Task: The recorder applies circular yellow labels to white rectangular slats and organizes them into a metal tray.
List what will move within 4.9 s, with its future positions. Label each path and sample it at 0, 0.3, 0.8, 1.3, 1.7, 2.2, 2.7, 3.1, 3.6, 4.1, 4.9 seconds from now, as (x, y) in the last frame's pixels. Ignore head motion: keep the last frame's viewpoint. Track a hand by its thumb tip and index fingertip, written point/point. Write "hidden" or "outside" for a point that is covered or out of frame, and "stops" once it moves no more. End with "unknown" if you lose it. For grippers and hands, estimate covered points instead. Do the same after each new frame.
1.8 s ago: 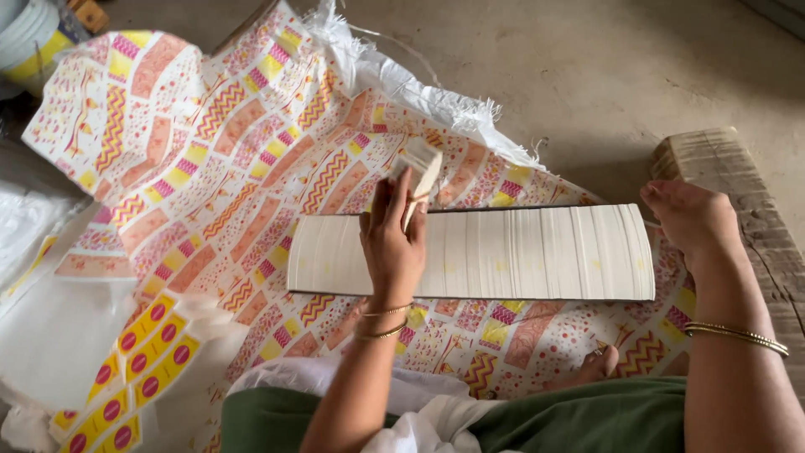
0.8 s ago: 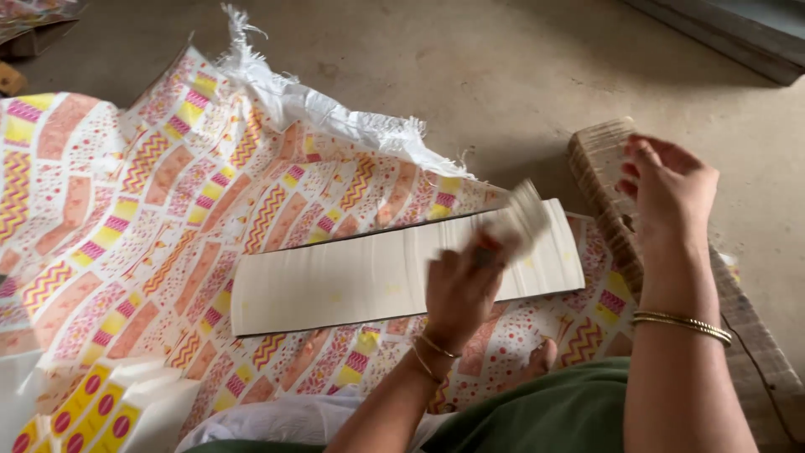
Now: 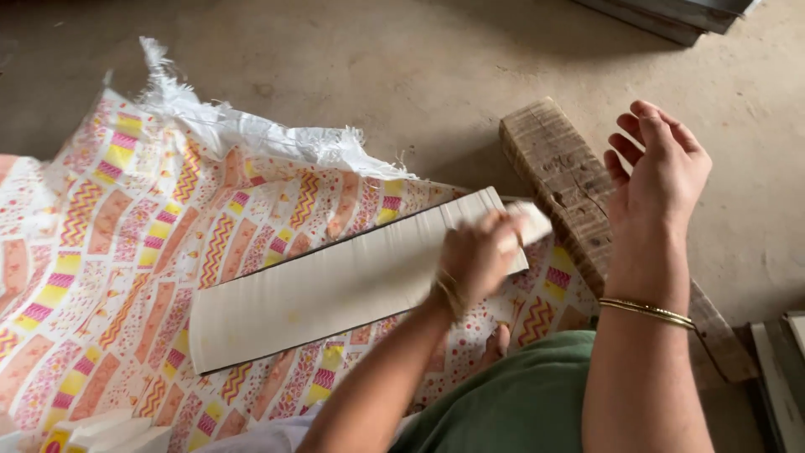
metal tray packed with uneven white paper blanks: (358, 282) (358, 282) (358, 282) (337, 288) (340, 271) (343, 262) (336, 261) (352, 260) (338, 267) (382, 257) (377, 219)
small banded paper bundle with red label: (523, 226) (508, 188) (561, 256) (151, 274) (149, 341) (164, 334) stops
left hand: (511, 252)/(530, 223) (499, 204)/(505, 174) (518, 291)/(544, 257) (186, 297)/(159, 272) (199, 298)/(188, 293) (242, 269)/(230, 261) (500, 192)/(459, 154) (490, 206)/(455, 154) (484, 206)/(453, 152) (220, 290)/(195, 285) (201, 286)/(189, 286)
right hand: (649, 110)/(636, 107) (656, 108)/(643, 110) (670, 106)/(657, 104) (477, 190)/(472, 176) (471, 186)/(472, 173) (509, 197)/(509, 198) (499, 205)/(499, 196) (495, 216)/(508, 213) (485, 221)/(506, 218) (517, 190)/(525, 201) (527, 184)/(547, 177)

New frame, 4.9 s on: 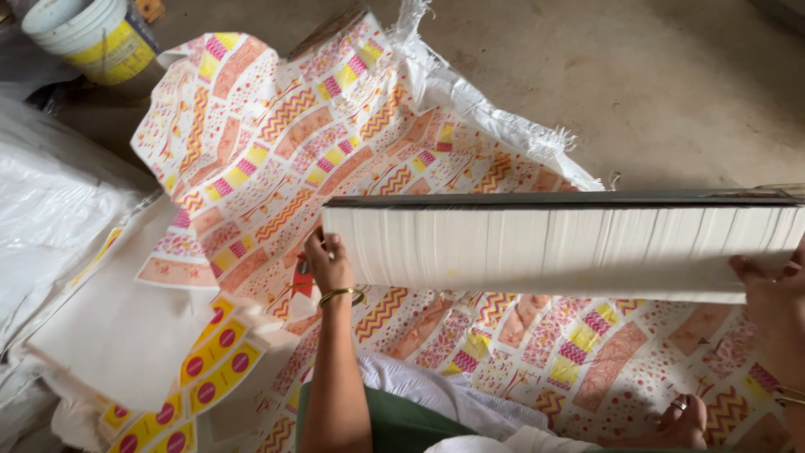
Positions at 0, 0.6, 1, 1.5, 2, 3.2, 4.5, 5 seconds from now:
metal tray packed with uneven white paper blanks: (566, 247) (542, 279) (518, 275) (564, 268) outside outside hidden outside
long cracked wooden block: outside outside outside outside outside outside (635, 180) (660, 174)
left hand: (339, 236)/(327, 231) (348, 239)/(336, 241) (359, 254)/(329, 254) (341, 258)/(315, 263) (454, 284)/(426, 272) (546, 422)/(500, 372) unknown
right hand: (728, 263)/(757, 263) (710, 280)/(732, 279) (661, 276)/(699, 267) (709, 256)/(758, 234) unknown

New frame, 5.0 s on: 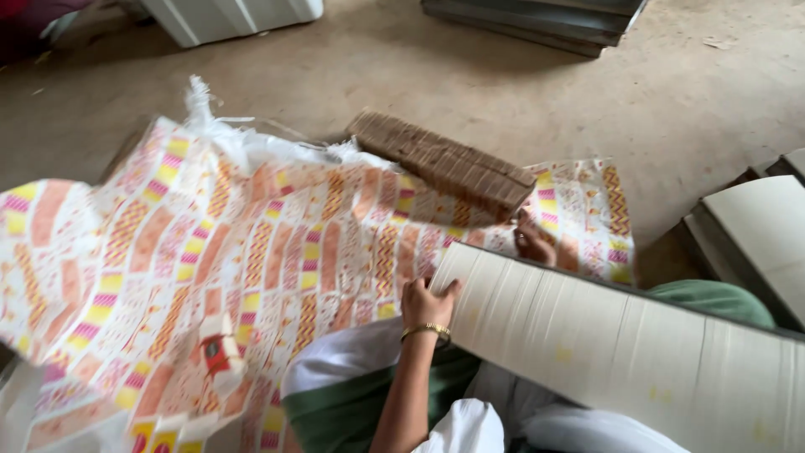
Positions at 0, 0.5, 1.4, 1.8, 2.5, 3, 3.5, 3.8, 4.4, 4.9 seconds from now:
metal tray packed with uneven white paper blanks: (629, 359) (401, 256) (354, 290) (404, 222) stops
metal tray packed with plain white paper blanks: (761, 245) (761, 245) (761, 245) (761, 245) outside outside outside outside (797, 386) (767, 382)
left hand: (458, 285)/(425, 283) (226, 263)/(213, 293) unknown

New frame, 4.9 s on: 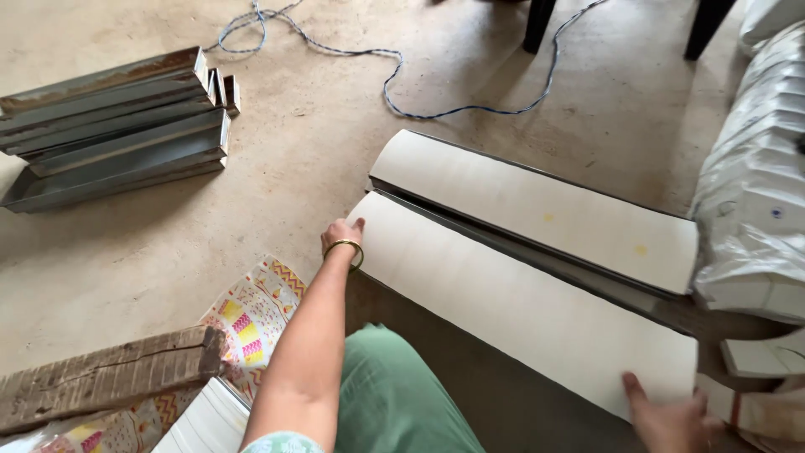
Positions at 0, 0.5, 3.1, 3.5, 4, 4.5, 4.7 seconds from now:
metal tray packed with plain white paper blanks: (516, 306) (514, 313) (523, 302) (593, 173) (583, 125) (557, 149) (557, 149)
metal tray of white blanks with two yellow marks: (533, 209) (542, 221) (545, 139) hidden hidden hidden hidden
left hand: (362, 219)/(344, 224) (344, 209)/(325, 205) (374, 206)/(362, 209) (461, 108)/(449, 106) (466, 76)/(451, 71) (443, 103)/(413, 83) (400, 167)/(375, 143)
right hand: (631, 379)/(700, 392) (654, 272)/(716, 291) (718, 379)/(751, 395) (780, 238)/outside unknown

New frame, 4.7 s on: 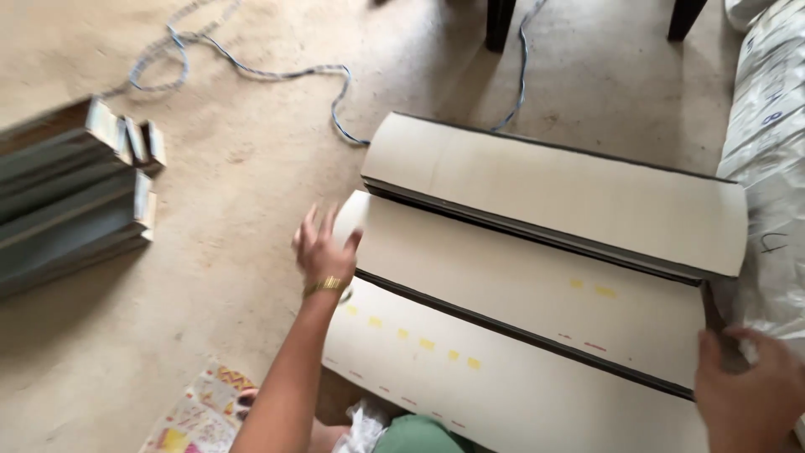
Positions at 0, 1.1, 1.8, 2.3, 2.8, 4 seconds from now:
metal tray of white blanks with a row of yellow and red marks: (516, 380) (517, 388) (523, 276) (516, 289) (518, 274) hidden
left hand: (362, 232)/(330, 207) (332, 331)/(309, 324) (355, 208)/(333, 211) (377, 282)/(318, 245) (380, 303)/(327, 258) outside
right hand: (701, 338)/(736, 347) (698, 415)/(725, 423) (693, 317)/(713, 335) unknown

